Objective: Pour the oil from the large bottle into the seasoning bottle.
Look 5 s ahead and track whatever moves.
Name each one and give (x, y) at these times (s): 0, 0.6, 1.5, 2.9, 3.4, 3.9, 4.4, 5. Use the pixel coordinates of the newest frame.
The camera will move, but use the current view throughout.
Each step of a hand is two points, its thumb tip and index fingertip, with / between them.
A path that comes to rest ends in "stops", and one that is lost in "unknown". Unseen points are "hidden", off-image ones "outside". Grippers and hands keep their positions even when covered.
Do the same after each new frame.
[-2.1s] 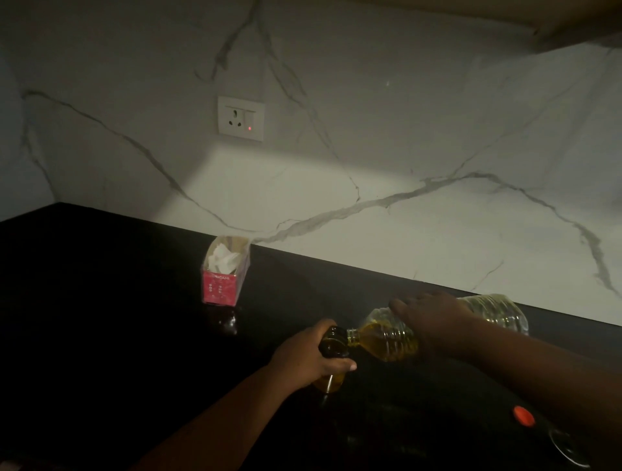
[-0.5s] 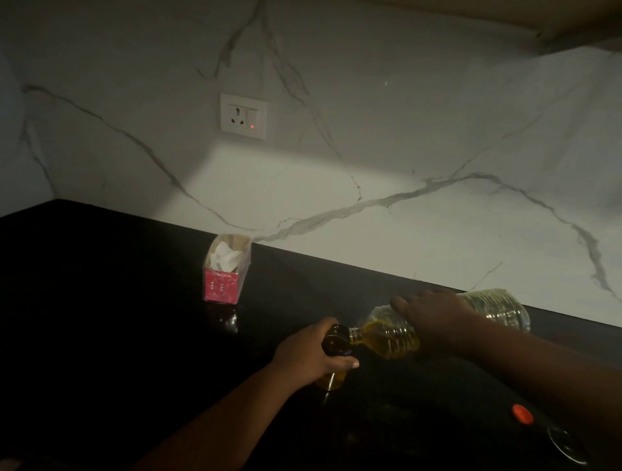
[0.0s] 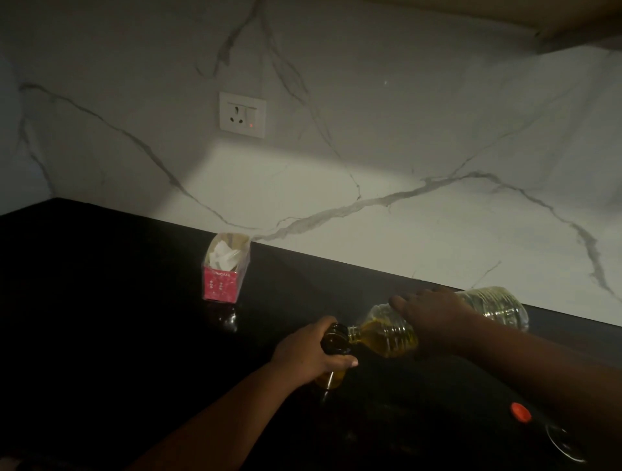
large clear plastic oil bottle: (439, 321) (438, 321) (438, 320) (440, 321) (440, 323) (436, 338) (429, 355) (428, 357)
right hand: (407, 352)/(390, 298) (408, 353)/(390, 299) (410, 353)/(389, 298) (409, 353)/(390, 299) (409, 356)/(390, 300) (405, 363)/(392, 309) (396, 374)/(396, 318) (397, 354)/(431, 312)

